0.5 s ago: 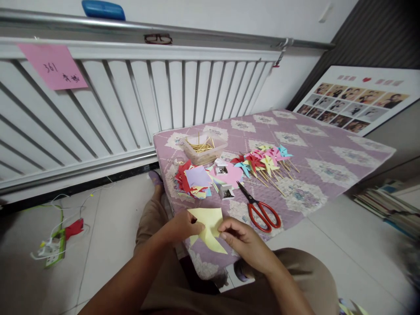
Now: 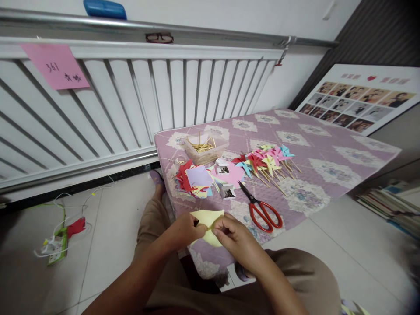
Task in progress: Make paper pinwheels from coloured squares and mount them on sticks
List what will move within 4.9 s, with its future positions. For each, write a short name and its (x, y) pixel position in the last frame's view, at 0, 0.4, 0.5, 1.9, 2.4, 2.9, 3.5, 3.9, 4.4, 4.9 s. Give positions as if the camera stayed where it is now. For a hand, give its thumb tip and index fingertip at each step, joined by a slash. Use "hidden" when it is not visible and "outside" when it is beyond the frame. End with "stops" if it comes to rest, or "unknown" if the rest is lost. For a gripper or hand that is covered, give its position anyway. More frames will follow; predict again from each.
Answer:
yellow paper square (pinwheel): (209, 226) (207, 224) (207, 224) (208, 220) (212, 226) (216, 217) (216, 215) (217, 215) (216, 216) (210, 221)
left hand: (203, 229)/(200, 233) (203, 228)/(201, 233) (203, 227)/(201, 233) (204, 225)/(203, 231) (205, 230)/(205, 233) (195, 213)/(197, 211) (217, 219)/(217, 217) (218, 219)/(217, 217) unknown
right hand: (215, 230)/(217, 237) (213, 227)/(216, 233) (213, 226)/(216, 233) (212, 224)/(217, 208) (212, 226)/(219, 198) (218, 217)/(230, 201) (218, 216)/(233, 203) (219, 216)/(234, 203) (218, 217)/(232, 206) (234, 227)/(230, 219)

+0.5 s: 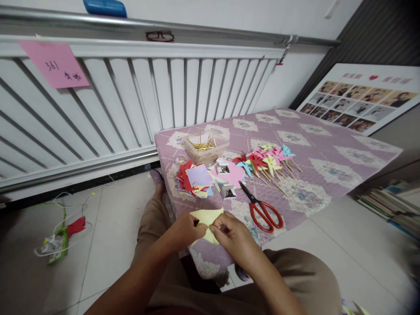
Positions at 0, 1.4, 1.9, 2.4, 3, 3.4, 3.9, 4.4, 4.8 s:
yellow paper square (pinwheel): (208, 224) (209, 220) (213, 226) (216, 217) (217, 216) (218, 215) (217, 216) (211, 221) (213, 229)
left hand: (203, 228)/(202, 233) (205, 226)/(204, 231) (206, 230)/(206, 233) (195, 213)/(198, 211) (218, 220)/(218, 218) (219, 219)/(218, 217) unknown
right hand: (214, 227)/(217, 233) (213, 224)/(218, 208) (213, 226)/(220, 198) (218, 217)/(231, 201) (219, 216)/(234, 204) (220, 216)/(235, 204) (219, 218)/(233, 206) (235, 228)/(231, 219) (226, 236)/(225, 243)

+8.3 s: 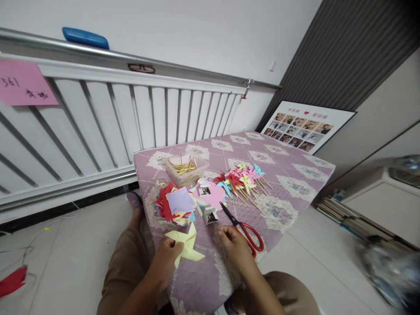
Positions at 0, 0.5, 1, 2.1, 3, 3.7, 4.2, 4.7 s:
right hand: (218, 230)/(216, 233) (211, 216)/(210, 220) (206, 216)/(208, 213) (213, 242)/(210, 244) (200, 237)/(203, 243) (188, 245)/(186, 249) (184, 244)/(181, 252) (185, 243)/(182, 249)

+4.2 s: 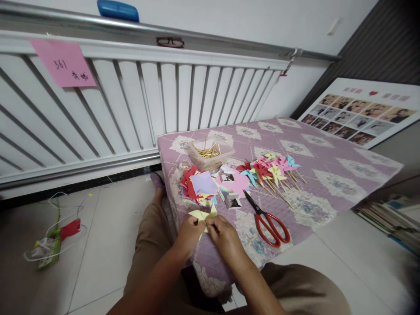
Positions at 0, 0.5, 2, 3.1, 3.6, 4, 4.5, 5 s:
yellow paper square (pinwheel): (204, 219) (205, 218) (205, 221) (212, 225) (223, 229) (228, 230) (230, 228) (231, 228)
left hand: (204, 223)/(206, 225) (204, 222)/(206, 225) (205, 224)/(206, 228) (207, 227)/(209, 228) (215, 230)/(217, 233) (220, 230)/(221, 233) (220, 227)/(222, 230) (222, 228)/(226, 227)
right hand: (210, 224)/(207, 230) (211, 223)/(208, 228) (210, 224)/(211, 230) (210, 226)/(208, 224) (224, 231)/(219, 229) (231, 231)/(222, 227) (233, 229)/(222, 225) (237, 228)/(227, 225)

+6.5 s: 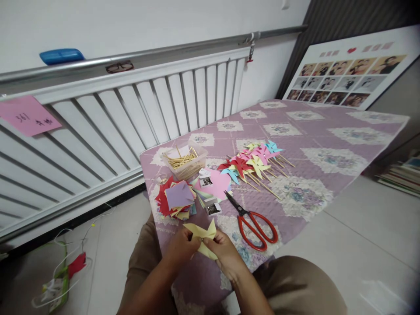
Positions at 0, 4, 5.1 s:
yellow paper square (pinwheel): (203, 237) (193, 226) (161, 235)
wooden stick: hidden (196, 247) (172, 260)
left hand: (199, 238)/(205, 236) (191, 225)/(193, 226) (162, 231)/(169, 232)
right hand: (202, 238)/(199, 232) (189, 221)/(191, 225) (162, 240)/(166, 253)

